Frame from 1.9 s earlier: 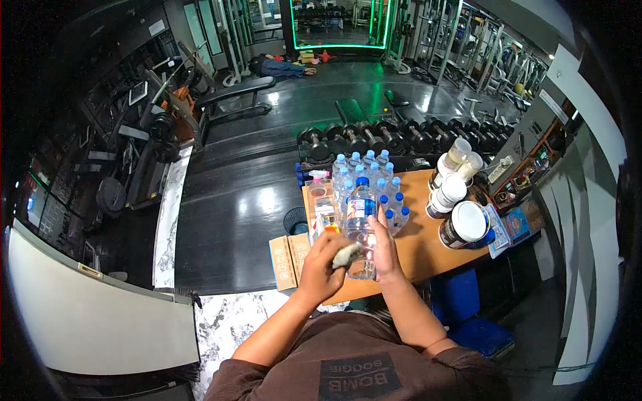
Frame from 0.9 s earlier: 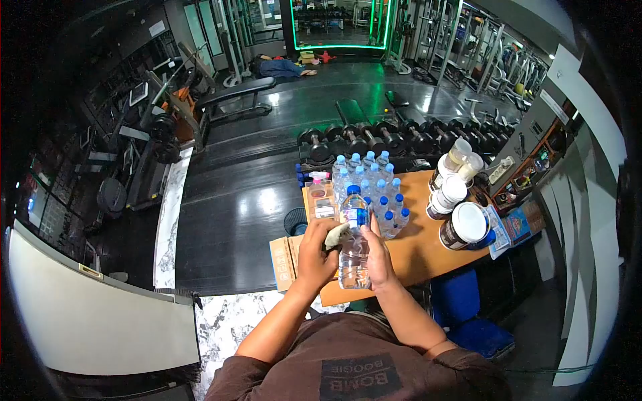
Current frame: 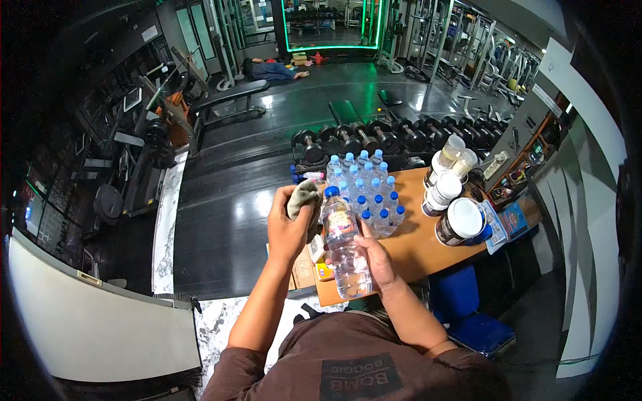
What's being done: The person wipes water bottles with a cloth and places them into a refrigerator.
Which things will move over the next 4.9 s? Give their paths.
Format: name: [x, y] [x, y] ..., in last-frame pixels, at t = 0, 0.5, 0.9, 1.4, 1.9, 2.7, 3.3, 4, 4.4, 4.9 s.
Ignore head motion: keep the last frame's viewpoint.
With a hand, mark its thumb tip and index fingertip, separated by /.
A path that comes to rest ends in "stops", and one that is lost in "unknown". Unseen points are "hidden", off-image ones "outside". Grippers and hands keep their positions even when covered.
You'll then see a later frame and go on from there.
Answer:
clear water bottle with blue cap: [344, 244] [348, 249] [337, 252] [350, 246] [351, 250] [357, 229] stops
grey-green wiping cloth: [303, 199] [349, 230] [320, 201] [349, 237] [350, 233] [364, 266] [357, 261] [359, 263] [354, 249] [311, 224]
left hand: [309, 201]/[303, 190] [337, 242]/[348, 214] [320, 214]/[321, 190] [340, 247]/[347, 222] [335, 247]/[346, 222] [343, 270]/[365, 251] [344, 265]/[364, 255] [347, 269]/[367, 260] [344, 256]/[364, 244] [314, 230]/[316, 209]
right hand: [359, 234]/[345, 214] [359, 230]/[340, 218] [347, 242]/[338, 219] [373, 221]/[351, 211] [367, 224]/[345, 220] [369, 224]/[361, 204] [368, 222]/[361, 202] [368, 223]/[358, 204] [369, 222]/[361, 202] [368, 221]/[347, 219]

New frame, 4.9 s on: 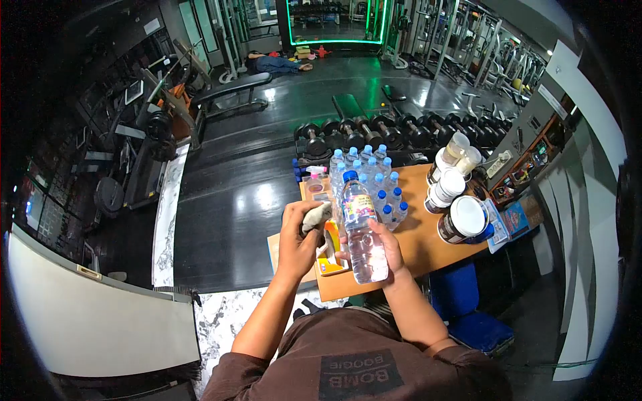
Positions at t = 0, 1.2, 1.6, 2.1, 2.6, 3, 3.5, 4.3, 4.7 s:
clear water bottle with blue cap: [361, 228] [347, 245] [347, 231] [348, 242] [359, 231] [364, 228] [358, 239] [367, 225] [371, 226]
grey-green wiping cloth: [315, 220] [339, 208] [357, 249] [343, 234] [356, 256] [361, 284] [350, 232] [356, 246] [369, 257]
left hand: [318, 226]/[321, 204] [328, 216]/[340, 193] [345, 256]/[359, 238] [332, 236]/[344, 219] [345, 259]/[359, 247] [352, 284]/[365, 273] [339, 236]/[349, 221] [355, 253]/[353, 231] [364, 262]/[365, 242]
right hand: [373, 217]/[351, 215] [364, 226]/[341, 220] [366, 220]/[347, 213] [363, 226]/[350, 209] [373, 220]/[364, 202] [378, 217]/[368, 201] [373, 219]/[365, 203] [380, 206]/[363, 209] [385, 207]/[367, 208]

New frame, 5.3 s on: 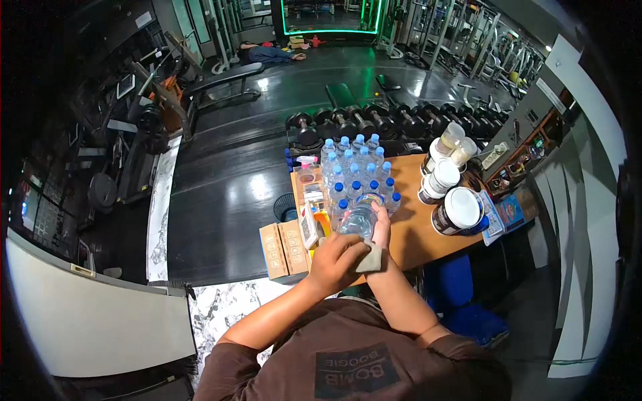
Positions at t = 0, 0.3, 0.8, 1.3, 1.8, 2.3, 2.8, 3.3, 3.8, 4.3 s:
clear water bottle with blue cap: [359, 220] [359, 218] [363, 222] [352, 224] [348, 300] outside outside [283, 377] [291, 357] [310, 378]
grey-green wiping cloth: [369, 260] [359, 251] [307, 230] [287, 239] [283, 270] [273, 332] [250, 362] [286, 339] [283, 327] [283, 330]
left hand: [363, 260]/[365, 244] [357, 252]/[355, 233] [308, 222]/[303, 216] [292, 237]/[293, 226] [292, 268]/[300, 261] [282, 337]/[292, 336] [257, 366]/[266, 369] [290, 341]/[298, 338] [287, 329]/[291, 326] [288, 331]/[289, 329]
right hand: [372, 200]/[356, 203] [372, 200]/[356, 204] [371, 203]/[362, 203] [346, 225]/[371, 206] [336, 296]/[381, 299] outside outside [280, 369]/[287, 381] [291, 350]/[296, 361] [314, 371]/[312, 384]

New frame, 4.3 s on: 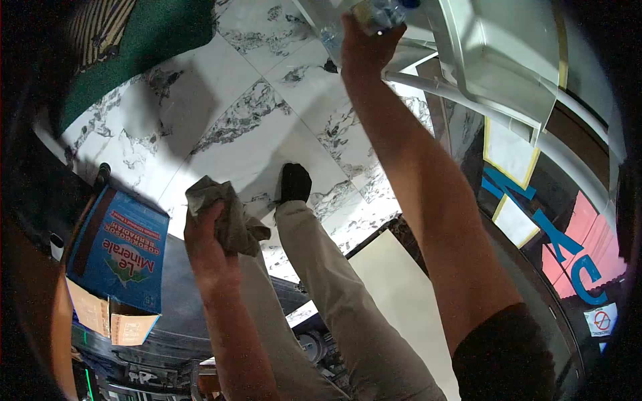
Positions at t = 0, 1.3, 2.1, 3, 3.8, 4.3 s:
clear water bottle with blue cap: [369, 20] [391, 1] hidden hidden hidden hidden
grey-green wiping cloth: [227, 215] [185, 214] hidden hidden hidden hidden
left hand: [217, 202]/[211, 187] [175, 203]/[171, 191] unknown
right hand: [335, 14]/[385, 12] [373, 38]/[385, 23] unknown

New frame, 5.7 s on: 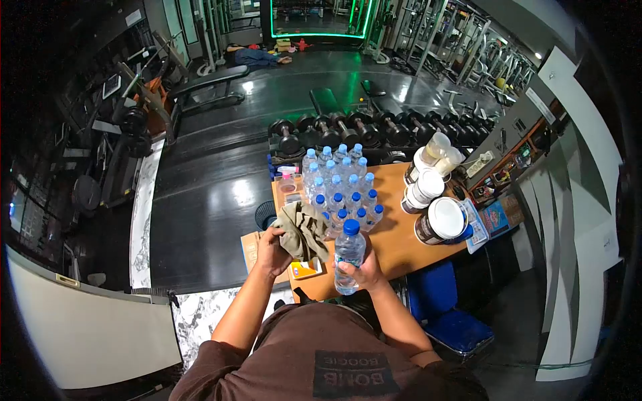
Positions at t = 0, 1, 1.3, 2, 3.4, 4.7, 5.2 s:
grey-green wiping cloth: [302, 231] [315, 231] [331, 219] [324, 208] [349, 221] [342, 221] [346, 259]
clear water bottle with blue cap: [349, 257] [328, 267] [330, 263] [323, 265] [352, 261] [345, 259] [343, 241]
left hand: [282, 222]/[298, 213] [319, 241]/[330, 227] [319, 226]/[321, 206] [315, 220]/[319, 203] [355, 234]/[362, 215] [346, 225]/[352, 209] [352, 263]/[357, 248]
right hand: [342, 260]/[346, 236] [321, 266]/[313, 248] [309, 254]/[317, 228] [323, 246]/[316, 230] [366, 216]/[340, 219] [354, 222]/[331, 221] [359, 215]/[336, 221]

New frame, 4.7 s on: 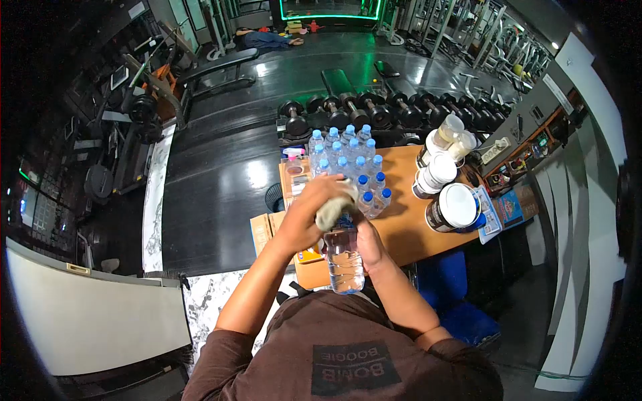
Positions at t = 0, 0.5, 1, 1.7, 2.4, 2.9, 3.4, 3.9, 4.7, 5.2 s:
grey-green wiping cloth: [336, 208] [340, 247] [348, 264] [349, 272] [344, 276] [348, 284] [347, 264] [345, 259] [298, 190] [348, 215]
clear water bottle with blue cap: [343, 247] [341, 227] [356, 216] [355, 218] [359, 218] [358, 221] [352, 222] [355, 221] [352, 234] [357, 244]
left hand: [341, 211]/[347, 194] [346, 252]/[351, 237] [347, 279]/[357, 267] [351, 285]/[363, 271] [346, 283]/[359, 271] [341, 290]/[364, 279] [343, 263]/[361, 247] [340, 262]/[359, 246] [297, 184]/[302, 172] [348, 236]/[356, 218]
right hand: [353, 207]/[329, 206] [358, 200]/[334, 206] [377, 190]/[350, 200] [378, 187]/[348, 197] [380, 192]/[352, 198] [378, 194]/[353, 197] [374, 196]/[347, 200] [381, 195]/[350, 197] [366, 204]/[337, 210] [373, 206]/[346, 205]

